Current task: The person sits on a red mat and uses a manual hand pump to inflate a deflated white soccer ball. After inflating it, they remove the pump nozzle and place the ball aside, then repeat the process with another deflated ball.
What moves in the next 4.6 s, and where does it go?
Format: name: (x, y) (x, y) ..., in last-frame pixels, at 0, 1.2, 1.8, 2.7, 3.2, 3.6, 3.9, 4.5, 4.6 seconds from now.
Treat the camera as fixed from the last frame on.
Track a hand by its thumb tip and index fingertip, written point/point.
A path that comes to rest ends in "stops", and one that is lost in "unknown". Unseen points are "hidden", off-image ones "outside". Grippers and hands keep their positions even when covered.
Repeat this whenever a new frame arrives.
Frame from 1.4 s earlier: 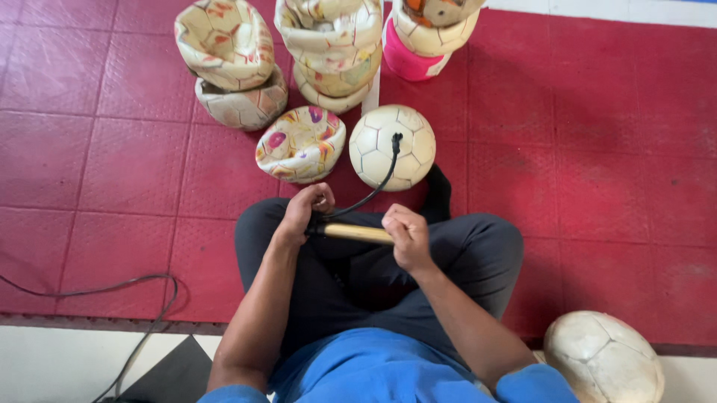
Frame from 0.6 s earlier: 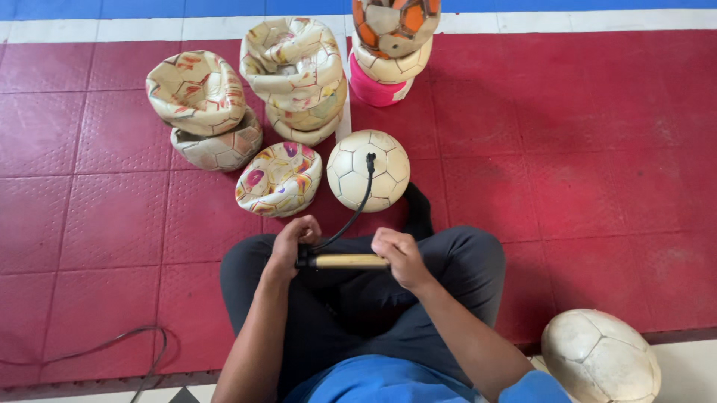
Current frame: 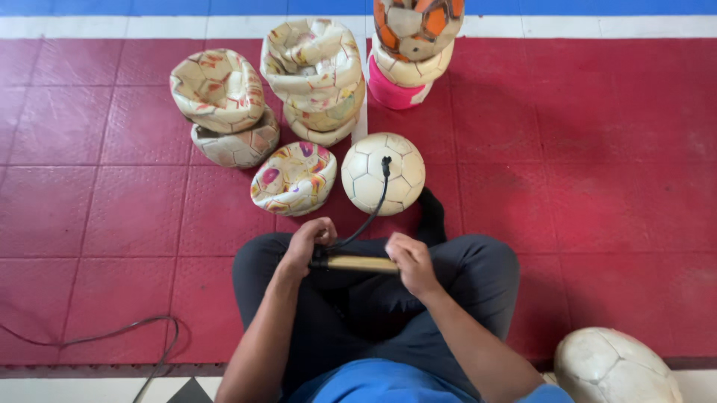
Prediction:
gold and black hand pump: (357, 263) (348, 264) (348, 266) (372, 272) (359, 265) (348, 266) (363, 269) (357, 265) (369, 265)
right hand: (388, 245)/(394, 263) (372, 249)/(383, 270) (374, 256)/(388, 278) (402, 264)/(414, 285) (386, 249)/(398, 269) (374, 255)/(383, 274) (390, 262)/(400, 281) (385, 252)/(396, 272) (399, 253)/(411, 274)

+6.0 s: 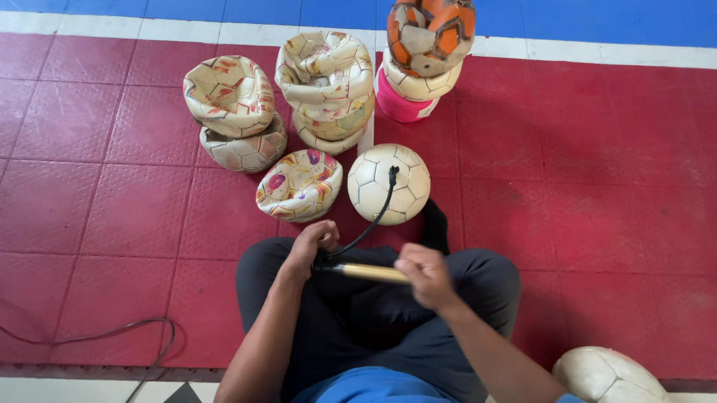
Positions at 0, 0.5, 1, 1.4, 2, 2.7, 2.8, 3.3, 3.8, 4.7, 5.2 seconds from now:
gold and black hand pump: (365, 272) (380, 271) (363, 270) (350, 269) (358, 269) (350, 270) (353, 266) (355, 266) (375, 266) (356, 268) (356, 267)
right hand: (398, 258)/(405, 278) (414, 258)/(421, 277) (392, 256)/(402, 274) (376, 255)/(385, 274) (384, 257)/(392, 275) (375, 254)/(384, 274) (377, 250)/(386, 270) (381, 250)/(389, 268) (408, 247)/(415, 267) (382, 253)/(388, 271) (384, 246)/(393, 267)

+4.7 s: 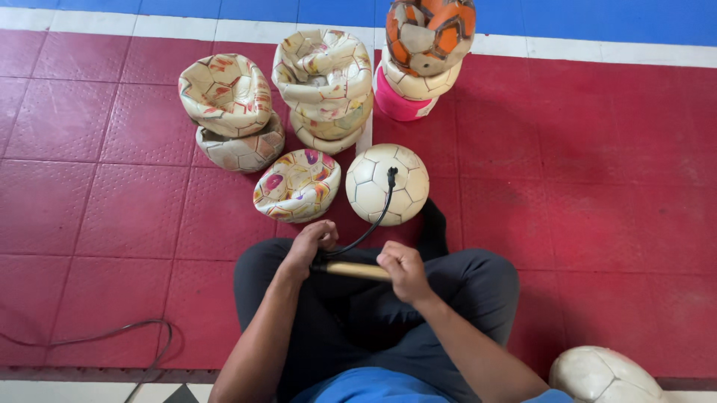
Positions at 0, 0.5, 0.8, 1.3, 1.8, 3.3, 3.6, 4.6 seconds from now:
gold and black hand pump: (353, 270) (352, 268) (371, 268) (356, 269) (353, 268) (378, 269) (353, 269) (374, 265)
right hand: (378, 254)/(385, 272) (380, 247)/(389, 268) (408, 249)/(414, 270) (382, 251)/(392, 272) (377, 252)/(386, 272) (416, 252)/(423, 273) (377, 250)/(388, 270) (411, 238)/(419, 260)

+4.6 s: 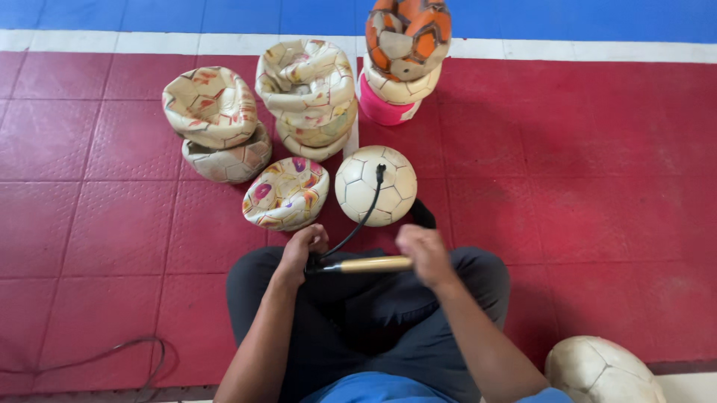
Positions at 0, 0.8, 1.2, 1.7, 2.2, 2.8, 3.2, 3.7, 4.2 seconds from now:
gold and black hand pump: (364, 265) (346, 270) (370, 272) (363, 272) (340, 271) (337, 269) (365, 271) (354, 274) (344, 268)
right hand: (399, 236)/(408, 258) (366, 253)/(382, 269) (403, 253)/(416, 276) (390, 245)/(395, 265) (360, 254)/(374, 273) (367, 252)/(380, 272) (405, 251)/(415, 273) (386, 247)/(396, 267) (361, 246)/(378, 266)

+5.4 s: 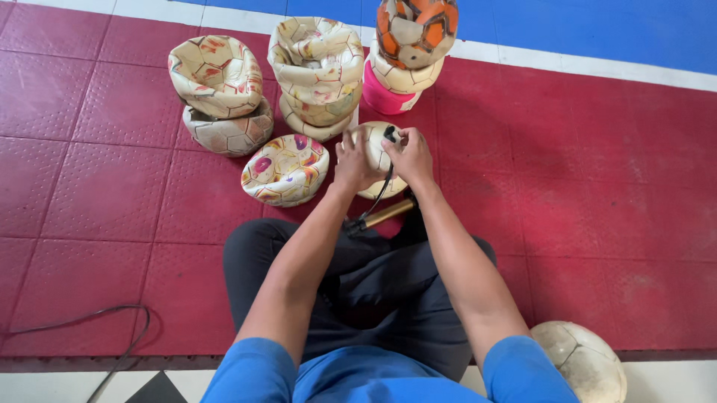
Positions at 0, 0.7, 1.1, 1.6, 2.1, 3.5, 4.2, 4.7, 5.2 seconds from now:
white soccer ball: (379, 159) (379, 177) (380, 170) (379, 170) (377, 174) (377, 171) (371, 183) (421, 173) (567, 216)
left hand: (387, 176)/(359, 125) (389, 214)/(364, 164) (383, 210)/(363, 153) (382, 211)/(362, 161) (384, 202)/(384, 158) (393, 201)/(383, 143) (369, 184)/(334, 161) (410, 191)/(376, 135) (545, 227)/(542, 169)
right hand: (383, 144)/(401, 135) (392, 203)/(403, 187) (383, 209)/(404, 155) (382, 210)/(403, 165) (383, 196)/(399, 189) (414, 203)/(415, 211) (400, 157)/(397, 167) (448, 198)/(463, 172) (611, 262)/(634, 241)

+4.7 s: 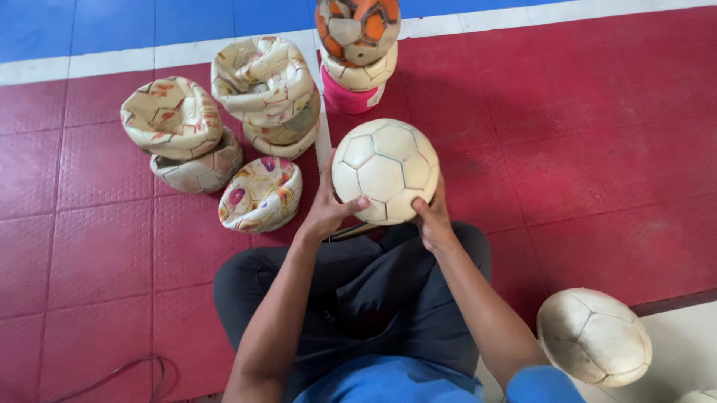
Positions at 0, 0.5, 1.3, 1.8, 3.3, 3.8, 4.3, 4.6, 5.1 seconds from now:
gold and black hand pump: (354, 231) (354, 231) (354, 231) (354, 231) (354, 231) (354, 231) (354, 231) (331, 209) (342, 203)
white soccer ball: (385, 171) (546, 186) (628, 321) (631, 370) hidden hidden hidden hidden hidden
deflated ball with pink and yellow pattern: (260, 195) (260, 195) (260, 195) (260, 195) (334, 184) (349, 177) (336, 163) (330, 178) (361, 149)
left hand: (372, 196)/(332, 143) (521, 203)/(510, 141) (638, 317)/(623, 267) (606, 378)/(655, 358) (325, 187)/(305, 167) (342, 214)/(332, 183) (335, 183)/(324, 174) (297, 165)/(309, 175) (365, 199)/(336, 162)
right hand: (416, 193)/(433, 160) (596, 226)/(620, 198) (634, 338)/(677, 372) (616, 366)/(678, 387) (339, 215)/(338, 190) (390, 167)/(388, 152) (384, 194)/(395, 182) (375, 180)/(381, 174) (385, 165)/(387, 161)

